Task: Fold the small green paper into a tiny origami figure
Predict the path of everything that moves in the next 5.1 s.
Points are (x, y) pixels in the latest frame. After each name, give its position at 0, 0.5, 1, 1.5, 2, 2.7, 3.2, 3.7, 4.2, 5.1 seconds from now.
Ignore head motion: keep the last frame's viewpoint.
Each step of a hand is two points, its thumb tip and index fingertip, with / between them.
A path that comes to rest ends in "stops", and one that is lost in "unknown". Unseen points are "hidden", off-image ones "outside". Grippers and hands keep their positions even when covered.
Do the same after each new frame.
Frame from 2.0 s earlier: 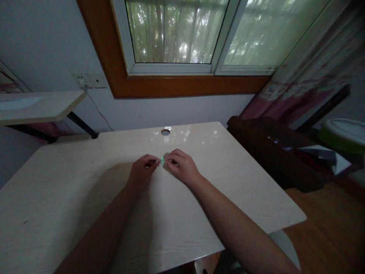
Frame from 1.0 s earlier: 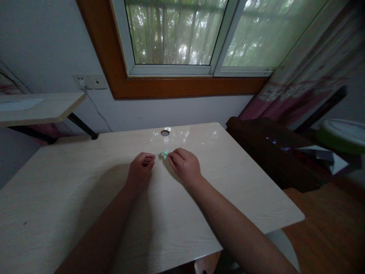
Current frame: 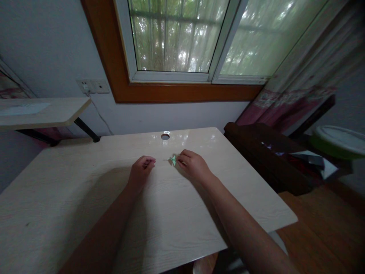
tiny green origami figure: (173, 161) (205, 159) (205, 158) (205, 158) (204, 158) (207, 159) stops
left hand: (153, 163)/(155, 162) (154, 164)/(157, 163) (154, 164)/(156, 163) (153, 164)/(155, 163) (154, 165)/(155, 164) (152, 163)/(154, 163) (163, 187)/(168, 170) (154, 210)/(157, 181) (160, 209)/(162, 178) unknown
right hand: (178, 161)/(178, 162) (208, 159)/(208, 161) (209, 160)/(209, 161) (208, 162)/(210, 163) (210, 162)/(210, 164) (212, 161)/(214, 163) (190, 192)/(184, 173) (172, 209)/(166, 177) unknown

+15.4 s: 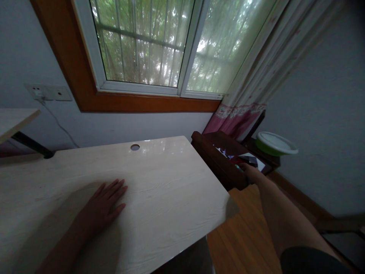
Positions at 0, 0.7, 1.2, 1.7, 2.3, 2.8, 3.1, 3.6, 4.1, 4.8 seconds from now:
light blue paper square: hidden (242, 167) (226, 149) (148, 189) (137, 193) (110, 195) (68, 207) (58, 215) stops
right hand: (239, 172)/(239, 166) (245, 168)/(245, 169) (230, 149)/(229, 153) (153, 185)/(154, 190) (153, 182)/(152, 184) (152, 185)/(151, 188) (151, 187)/(150, 189) (150, 188)/(149, 192) (147, 193)/(146, 197) (148, 191)/(146, 195)

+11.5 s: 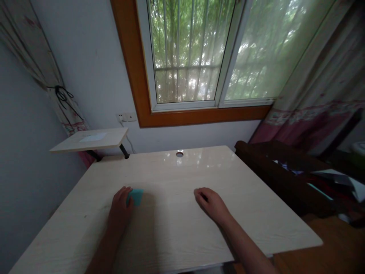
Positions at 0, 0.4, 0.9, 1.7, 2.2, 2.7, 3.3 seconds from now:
left hand: (130, 197)/(132, 190) (131, 198)/(132, 190) (131, 197)/(132, 189) (130, 198)/(132, 192) (131, 199)/(133, 193) (131, 198)/(133, 193) (137, 205)/(137, 195)
right hand: (199, 195)/(197, 197) (198, 195)/(195, 197) (201, 214)/(194, 206) (201, 216)/(194, 211) stops

